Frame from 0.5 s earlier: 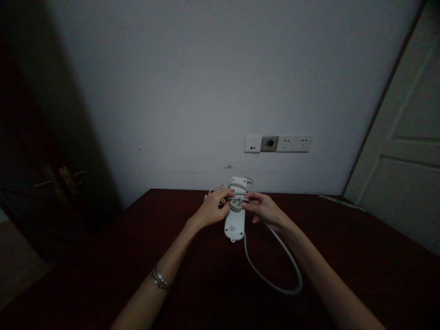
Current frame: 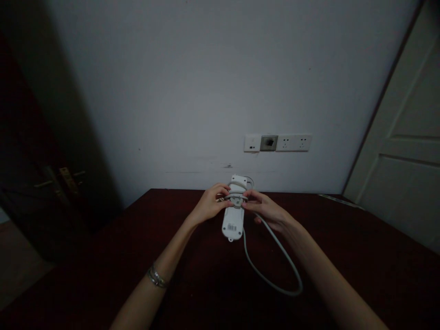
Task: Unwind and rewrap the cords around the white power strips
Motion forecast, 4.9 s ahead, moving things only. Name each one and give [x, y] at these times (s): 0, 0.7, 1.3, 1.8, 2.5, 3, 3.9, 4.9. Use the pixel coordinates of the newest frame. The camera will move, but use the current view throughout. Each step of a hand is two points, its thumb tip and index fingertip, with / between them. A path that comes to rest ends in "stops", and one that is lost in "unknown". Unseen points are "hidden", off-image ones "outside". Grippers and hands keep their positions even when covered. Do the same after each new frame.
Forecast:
white power strip with blue sockets and gray cord: [235, 207] [237, 208] [237, 210] [235, 198] [260, 230] [262, 223] [222, 187] [228, 193]
left hand: [233, 204]/[230, 201] [236, 207]/[228, 207] [234, 200]/[229, 200] [234, 193]/[232, 192] [245, 231]/[254, 209] [234, 222]/[227, 202] [219, 185]/[211, 178] [222, 188]/[219, 182]
right hand: [240, 203]/[244, 198] [239, 208]/[243, 200] [239, 205]/[240, 199] [242, 196]/[242, 188] [239, 143]/[239, 146] [326, 124]/[341, 110] [292, 191]/[289, 178] [235, 207]/[235, 188]

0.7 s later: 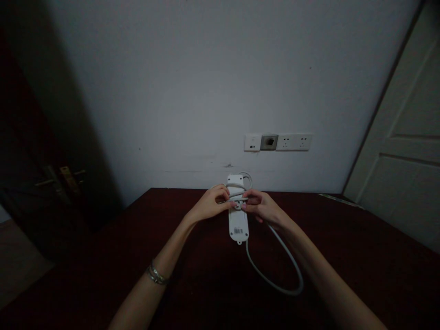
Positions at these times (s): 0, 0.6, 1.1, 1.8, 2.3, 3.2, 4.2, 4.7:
white power strip with blue sockets and gray cord: [237, 207] [237, 209] [235, 197] [260, 229] [262, 221] [222, 185] [228, 192] [232, 193]
left hand: [236, 205]/[228, 205] [234, 199]/[229, 199] [234, 191]/[233, 191] [245, 230]/[254, 208] [234, 220]/[227, 200] [219, 184]/[212, 177] [222, 187]/[219, 181] [226, 193]/[225, 188]
right hand: [239, 207]/[243, 199] [239, 204]/[240, 197] [242, 195]/[242, 187] [239, 142]/[239, 145] [327, 123]/[341, 109] [292, 189]/[289, 177] [235, 205]/[235, 187] [242, 199]/[242, 194]

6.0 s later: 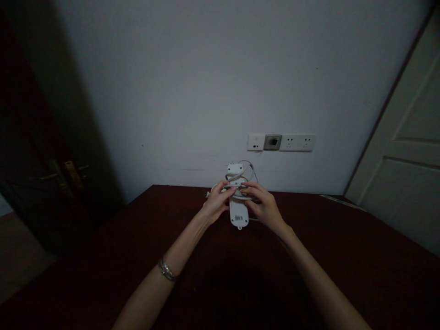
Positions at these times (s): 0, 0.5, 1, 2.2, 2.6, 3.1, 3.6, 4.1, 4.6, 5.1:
white power strip with blue sockets and gray cord: [237, 194] [239, 196] [242, 191] [245, 203] [244, 214] [238, 208] [244, 213] [239, 205] [233, 204] [238, 205]
left hand: [238, 188]/[231, 188] [239, 195]/[232, 191] [241, 198]/[230, 180] [235, 193]/[235, 193] [229, 197]/[230, 207] [226, 199]/[228, 200] [230, 199]/[231, 199] [230, 187]/[229, 189] stops
right hand: [244, 198]/[239, 193] [245, 200]/[240, 198] [248, 192]/[247, 186] [246, 200]/[247, 192] [247, 213]/[246, 206] [244, 208]/[239, 200] [243, 206]/[244, 200] [240, 201]/[241, 197] [237, 202]/[233, 202] [235, 200]/[234, 191]

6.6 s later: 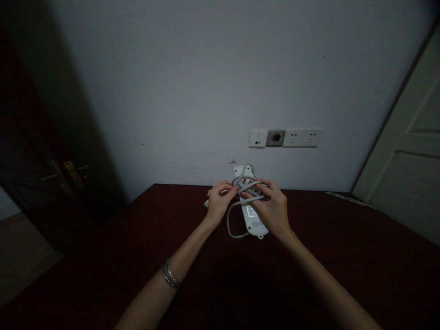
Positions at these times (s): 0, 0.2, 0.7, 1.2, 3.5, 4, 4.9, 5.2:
white power strip with blue sockets and gray cord: [250, 201] [251, 201] [243, 205] [236, 201] [237, 193] [267, 230] [263, 212] [264, 217]
left hand: [236, 187]/[237, 193] [241, 192]/[236, 190] [240, 193]/[240, 187] [234, 188]/[232, 186] [233, 200]/[237, 187] [254, 234]/[269, 237] [246, 216]/[251, 200] [248, 204]/[252, 194]
right hand: [247, 193]/[247, 185] [248, 193]/[250, 187] [245, 199]/[252, 187] [243, 189]/[242, 193] [377, 83]/[368, 88] [277, 111]/[277, 115] [271, 163]/[270, 168] [266, 167]/[268, 170]

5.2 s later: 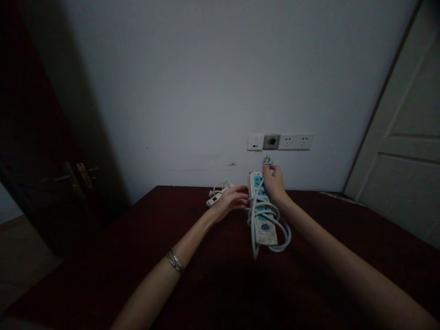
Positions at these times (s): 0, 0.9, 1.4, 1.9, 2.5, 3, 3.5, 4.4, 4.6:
white power strip with blue sockets and gray cord: [261, 209] [233, 201] [227, 194] [227, 196] [230, 198] [229, 196] [229, 199] [229, 194] [225, 194]
left hand: [247, 197]/[251, 190] [222, 181]/[231, 187] [213, 179]/[218, 181] [217, 180]/[219, 186] stops
right hand: [262, 166]/[264, 168] [272, 183]/[272, 180] [257, 201]/[246, 193] [245, 202]/[244, 198] [248, 199]/[248, 200] [249, 194]/[251, 188] [247, 194]/[247, 192] [252, 187]/[252, 193] [243, 195]/[246, 199]

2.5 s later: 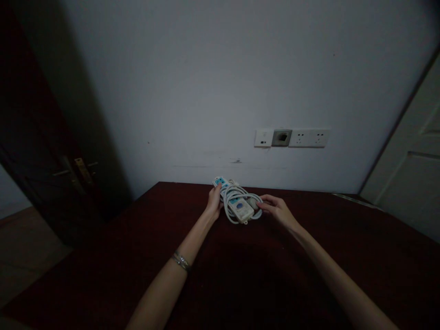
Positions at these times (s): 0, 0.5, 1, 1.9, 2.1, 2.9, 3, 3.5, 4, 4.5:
white power strip with blue sockets and gray cord: [234, 200] [233, 198] [234, 202] [233, 196] [230, 196] [251, 233] [257, 235] [251, 221] [249, 212] [250, 213]
right hand: [255, 203]/[255, 203] [256, 197]/[258, 190] [254, 197]/[254, 195] [261, 190]/[260, 197] [250, 200]/[254, 203] [251, 202]/[267, 214] [253, 199]/[272, 212] [247, 206]/[253, 199] [246, 219]/[254, 204] [244, 211]/[256, 209]

